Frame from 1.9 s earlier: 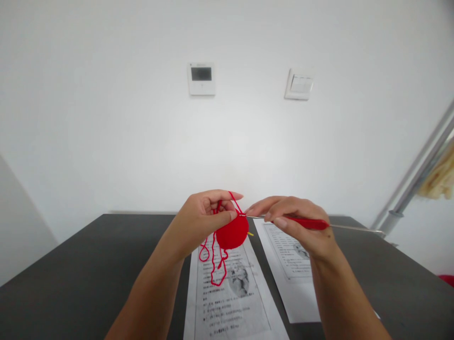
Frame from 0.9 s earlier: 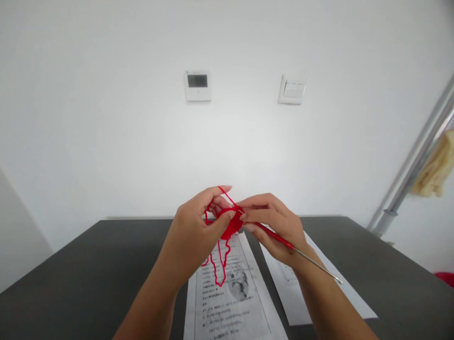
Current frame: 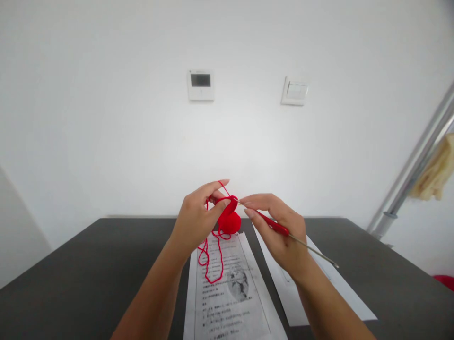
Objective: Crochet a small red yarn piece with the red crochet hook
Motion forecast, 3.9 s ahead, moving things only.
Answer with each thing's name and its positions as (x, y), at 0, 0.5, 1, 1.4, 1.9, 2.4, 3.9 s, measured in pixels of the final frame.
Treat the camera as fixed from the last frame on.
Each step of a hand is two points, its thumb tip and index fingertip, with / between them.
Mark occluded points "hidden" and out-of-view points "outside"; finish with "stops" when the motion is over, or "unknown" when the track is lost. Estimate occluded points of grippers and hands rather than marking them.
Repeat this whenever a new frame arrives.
red-handled crochet hook: (277, 227) (290, 210) (282, 230) (285, 228) (280, 225) (279, 228) (284, 238)
red crocheted piece with yellow stitch marker: (226, 209) (229, 223) (224, 218) (229, 227) (224, 228) (232, 225) (210, 226)
left hand: (230, 199)/(232, 184) (237, 213)/(240, 201) (238, 211)/(238, 201) (243, 218)/(238, 199) (241, 216)/(240, 197) (252, 218)/(248, 188) (226, 211)/(236, 189)
right hand: (248, 211)/(240, 210) (259, 208)/(257, 211) (247, 221)/(235, 218) (253, 220)/(243, 216) (250, 218)/(241, 219) (249, 218)/(240, 217) (247, 223)/(238, 221)

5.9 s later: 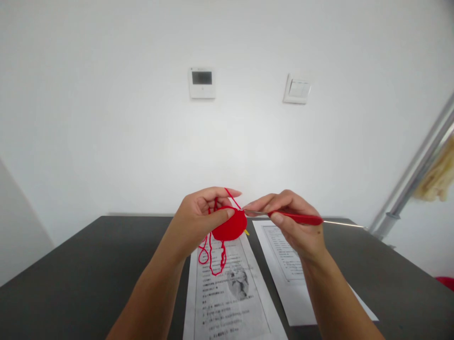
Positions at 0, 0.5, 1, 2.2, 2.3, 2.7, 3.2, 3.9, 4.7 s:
red-handled crochet hook: (301, 218) (305, 228) (285, 236) (295, 225) (299, 218) (291, 234) (280, 238) (281, 241) (268, 232)
left hand: (237, 214)/(241, 196) (234, 209)/(240, 196) (238, 206)/(239, 187) (236, 204)/(241, 192) (238, 207)/(241, 193) (242, 217)/(245, 200) (246, 218)/(240, 201) (242, 216)/(245, 193) (241, 212)/(242, 190)
right hand: (270, 215)/(268, 214) (263, 219)/(265, 223) (249, 219)/(249, 220) (258, 214)/(256, 219) (259, 212)/(259, 217) (252, 224)/(249, 224) (245, 223)/(238, 225) (251, 225)/(244, 227) (241, 215)/(234, 213)

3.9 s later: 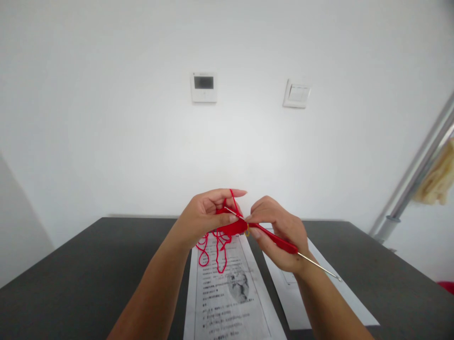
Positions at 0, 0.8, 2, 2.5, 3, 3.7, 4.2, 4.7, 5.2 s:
red-handled crochet hook: (281, 243) (268, 234) (294, 237) (295, 238) (288, 229) (282, 242) (289, 229) (289, 223) (299, 224)
red crocheted piece with yellow stitch marker: (231, 226) (228, 227) (206, 228) (205, 231) (202, 232) (220, 229) (231, 221) (227, 227) (229, 228)
left hand: (243, 219)/(245, 195) (241, 214)/(243, 192) (222, 216)/(241, 200) (222, 221)/(240, 206) (219, 222)/(241, 209) (237, 221)/(240, 204) (242, 211)/(242, 193) (237, 215)/(236, 194) (236, 216)/(238, 197)
right hand: (252, 227)/(245, 229) (241, 217)/(235, 215) (258, 230)/(250, 226) (260, 232)/(250, 229) (264, 229)/(255, 226) (248, 228)/(239, 222) (254, 218)/(250, 215) (260, 217)/(258, 213) (266, 218)/(261, 220)

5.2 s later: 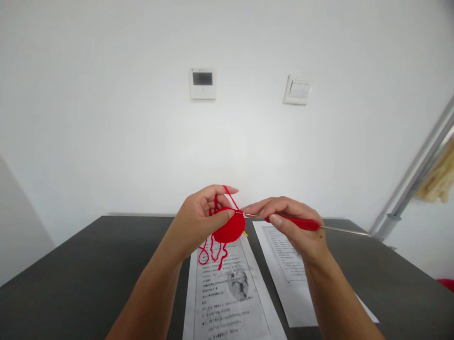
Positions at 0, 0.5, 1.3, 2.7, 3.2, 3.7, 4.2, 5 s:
red-handled crochet hook: (299, 223) (297, 231) (272, 242) (296, 226) (288, 232) (279, 239) (258, 243) (291, 236)
red crocheted piece with yellow stitch marker: (228, 227) (227, 222) (231, 221) (231, 217) (231, 229) (231, 228) (228, 223) (203, 227)
left hand: (235, 214)/(237, 195) (230, 209)/(233, 192) (229, 208)/(236, 198) (238, 205)/(240, 192) (241, 215)/(244, 196) (245, 218)/(245, 187) (244, 211)/(239, 182) (220, 214)/(239, 190)
right hand: (266, 217)/(261, 218) (257, 218)/(252, 224) (247, 222)/(237, 222) (260, 218)/(254, 220) (251, 222)/(243, 214) (247, 224)/(234, 220) (238, 218)/(232, 216) (256, 226)/(249, 224)

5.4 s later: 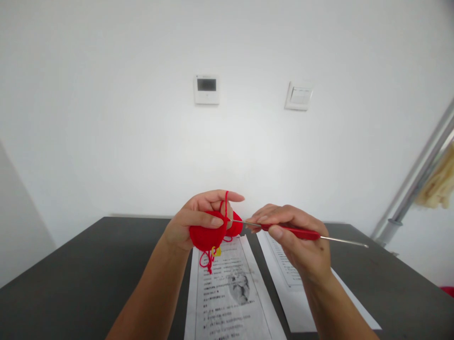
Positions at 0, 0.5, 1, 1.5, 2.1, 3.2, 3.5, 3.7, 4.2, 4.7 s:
red-handled crochet hook: (299, 233) (294, 228) (290, 241) (296, 226) (311, 235) (266, 238) (288, 227) (296, 223) (279, 238) (281, 233)
red crocheted piece with yellow stitch marker: (207, 231) (215, 232) (226, 228) (230, 227) (232, 229) (232, 218) (229, 219) (228, 222) (232, 233) (231, 218)
left hand: (224, 223)/(240, 201) (233, 223)/(241, 202) (242, 214)/(243, 191) (240, 211)/(238, 191) (238, 214)/(242, 194) (241, 203)/(236, 179) (234, 205)/(237, 188) (237, 210)/(237, 196) (243, 222)/(245, 200) (243, 209)/(241, 184)
right hand: (269, 229)/(262, 225) (266, 225)/(259, 221) (256, 229)/(252, 222) (269, 217)/(265, 214) (275, 224)/(272, 226) (245, 217)/(239, 213) (256, 216)/(249, 216) (260, 216)/(256, 218) (248, 229)/(242, 224) (251, 218)/(246, 215)

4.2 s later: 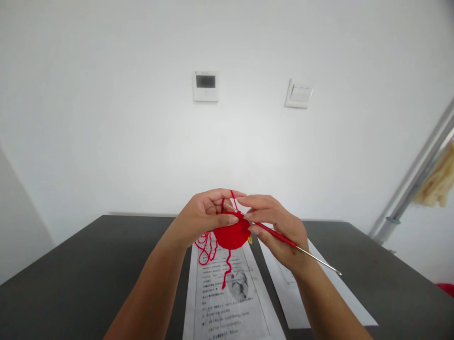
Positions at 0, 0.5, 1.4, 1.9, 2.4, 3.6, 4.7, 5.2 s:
red-handled crochet hook: (280, 237) (281, 231) (276, 238) (299, 239) (299, 225) (282, 216) (276, 214) (288, 241)
red crocheted piece with yellow stitch marker: (232, 231) (231, 217) (222, 226) (206, 227) (226, 228) (241, 231) (236, 227) (241, 233)
left hand: (243, 220)/(245, 199) (244, 207)/(241, 182) (239, 218)/(245, 195) (222, 217)/(238, 198) (239, 224)/(240, 208) (244, 207)/(244, 202) (242, 205)/(236, 195) (250, 218)/(251, 198)
right hand: (248, 227)/(243, 223) (251, 216)/(247, 214) (244, 223)/(235, 220) (261, 228)/(258, 226) (275, 218)/(267, 216) (250, 209)/(252, 210) (244, 222)/(244, 202) (256, 222)/(250, 222)

